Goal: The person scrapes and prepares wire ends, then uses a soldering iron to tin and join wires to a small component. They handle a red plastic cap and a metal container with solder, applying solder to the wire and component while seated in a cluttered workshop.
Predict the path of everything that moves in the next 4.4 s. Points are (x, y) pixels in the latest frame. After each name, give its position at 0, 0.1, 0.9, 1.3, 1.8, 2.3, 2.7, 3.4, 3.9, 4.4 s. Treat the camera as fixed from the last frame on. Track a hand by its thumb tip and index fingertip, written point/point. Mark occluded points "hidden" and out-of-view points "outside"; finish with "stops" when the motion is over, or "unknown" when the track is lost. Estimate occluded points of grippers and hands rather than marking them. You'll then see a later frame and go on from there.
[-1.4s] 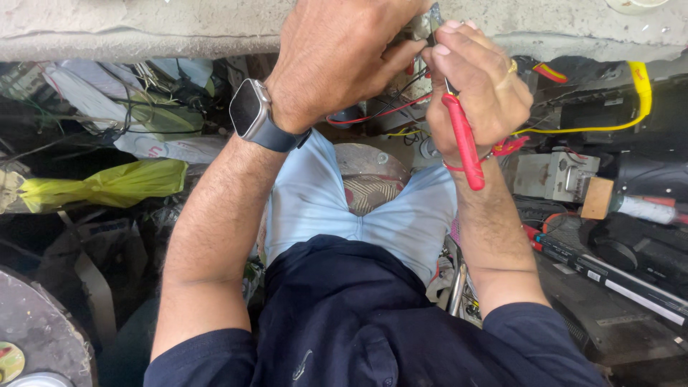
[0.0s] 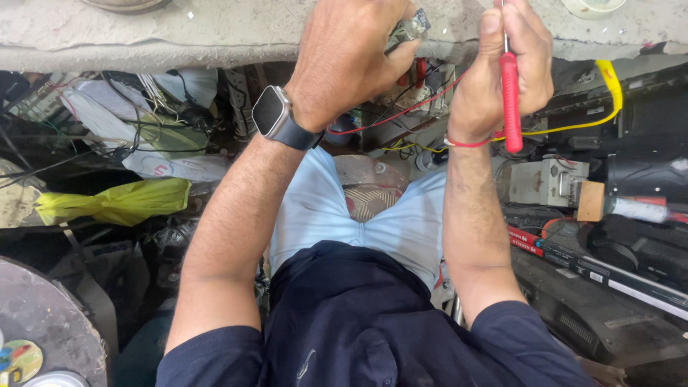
red-handled knife: (507, 62) (495, 75) (492, 81) (504, 72) (524, 69) (507, 68) (511, 60) (524, 51) (533, 43) (531, 31)
small circuit board component: (412, 27) (410, 30) (417, 28) (417, 28) (423, 33) (422, 35) (421, 33) (426, 36) (426, 35) (432, 46)
left hand: (410, 49)/(406, 15) (409, 51)/(406, 18) (408, 53)/(411, 13) (409, 53)/(411, 16) (405, 55)/(414, 22) (405, 57)/(414, 20) (406, 54)/(416, 18) (407, 53)/(426, 14) (405, 49)/(417, 23) (410, 59)/(427, 33)
right hand: (482, 19)/(499, 15) (472, 27)/(490, 24) (450, 36)/(465, 34) (462, 33)/(474, 28) (472, 35)/(489, 31) (466, 44)/(479, 39) (464, 42)/(475, 38) (470, 42)/(483, 36) (470, 31)/(482, 32) (469, 41)/(481, 32)

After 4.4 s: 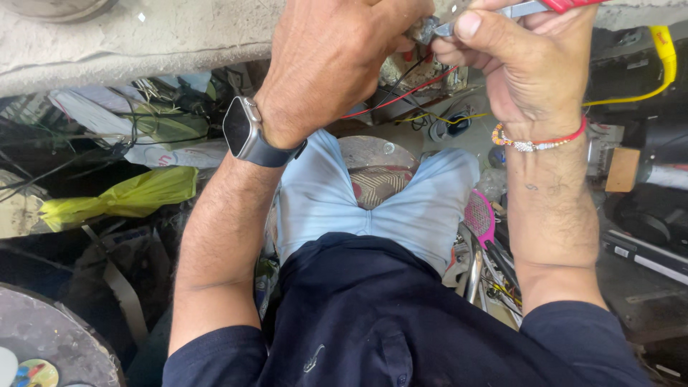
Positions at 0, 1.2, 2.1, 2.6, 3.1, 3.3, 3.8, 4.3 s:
red-handled knife: (548, 4) (567, 43) (451, 27) (459, 30) (451, 26) (451, 25) (454, 19) (454, 17)
left hand: (401, 48)/(418, 15) (408, 44)/(411, 4) (402, 44)/(408, 10) (405, 44)/(403, 31) (403, 43)/(399, 24) (404, 42)/(402, 20) (411, 44)/(421, 2) (407, 47)/(414, 2)
right hand: (471, 21)/(485, 9) (497, 28)/(510, 22) (472, 17)/(471, 5) (482, 23)/(473, 11) (474, 24)/(472, 11) (472, 23)/(471, 10) (475, 12)/outside (479, 15)/(474, 6)

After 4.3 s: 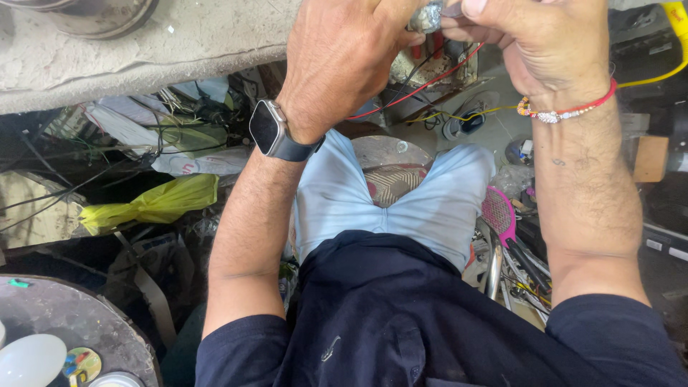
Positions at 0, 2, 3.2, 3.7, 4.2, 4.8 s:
red-handled knife: (453, 10) (542, 30) (503, 84) (510, 87) (554, 70) (505, 83)
left hand: (410, 42)/outside (405, 41)/(413, 10) (409, 45)/(406, 17) (413, 46)/(406, 22) (413, 47)/(414, 15) (396, 40)/(414, 14)
right hand: (477, 6)/outside (468, 39)/(475, 33) (459, 32)/(474, 32) (459, 40)/(474, 40) (499, 20)/(521, 17) (448, 43)/(464, 42)

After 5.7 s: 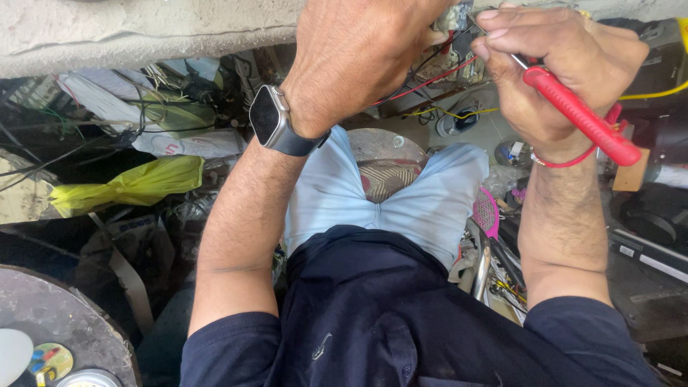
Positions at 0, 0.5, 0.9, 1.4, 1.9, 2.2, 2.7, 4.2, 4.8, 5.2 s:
red-handled knife: (542, 82) (473, 107) (468, 103) (539, 82) (516, 92) (475, 101) (526, 84) (463, 107) (512, 63) (563, 55)
small circuit board component: (455, 17) (460, 10) (453, 12) (454, 12) (455, 12) (454, 7) (454, 6) (443, 15) stops
left hand: (417, 30)/(440, 2) (429, 31)/outside (431, 33)/outside (434, 42)/outside (433, 39)/outside (438, 38)/(437, 2) (438, 39)/outside (428, 43)/outside (430, 44)/outside (425, 40)/outside
right hand: (494, 40)/(504, 40) (475, 38)/(469, 37) (461, 34)/(470, 32) (492, 21)/(513, 26) (470, 34)/(494, 39) (476, 34)/(474, 32) (481, 24)/(504, 29) (465, 52)/(460, 37) outside/(510, 2) (489, 16)/(518, 6)

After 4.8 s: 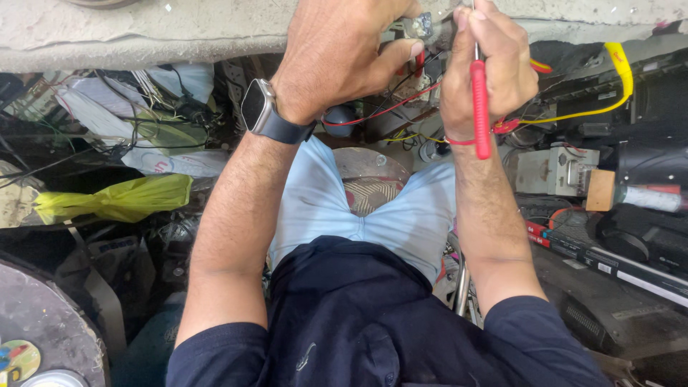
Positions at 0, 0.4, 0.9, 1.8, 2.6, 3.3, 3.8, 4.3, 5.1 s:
red-handled knife: (478, 71) (520, 63) (440, 17) hidden hidden hidden hidden hidden (538, 38)
small circuit board component: (418, 27) (417, 29) (416, 28) (423, 31) (420, 31) (424, 45) (425, 40) (426, 36) (427, 34)
left hand: (408, 54)/(410, 15) (404, 51)/(415, 12) (398, 49)/(423, 3) (397, 43)/(412, 6) (390, 40)/(410, 6) (381, 37)/(407, 29) unknown
right hand: (461, 18)/(473, 19) (457, 30)/(480, 23) (464, 22)/(473, 4) (439, 34)/(438, 34) (454, 19)/(452, 1) (461, 37)/(459, 32) (448, 51)/(446, 53) unknown

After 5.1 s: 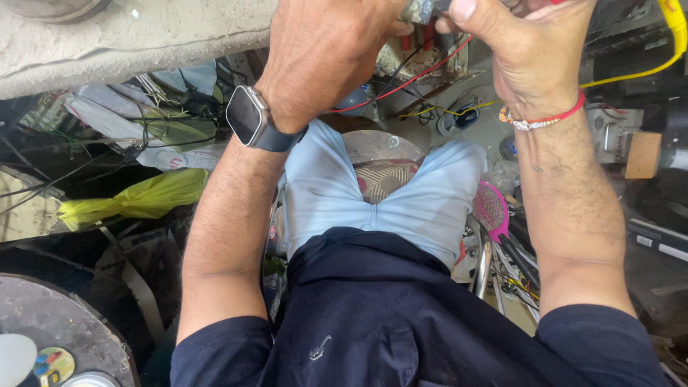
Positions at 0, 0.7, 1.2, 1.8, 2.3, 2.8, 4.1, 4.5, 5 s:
red-handled knife: (550, 2) (532, 6) (538, 6) (504, 51) outside outside outside stops
small circuit board component: (419, 11) (416, 5) (410, 3) (409, 0) outside outside outside outside outside
left hand: (392, 26)/(394, 9) (396, 26)/outside (395, 24)/outside (389, 20)/outside (387, 22)/outside (381, 28)/outside outside (265, 13)/outside outside
right hand: outside (463, 2)/outside outside (431, 17)/(448, 9) outside outside outside outside outside

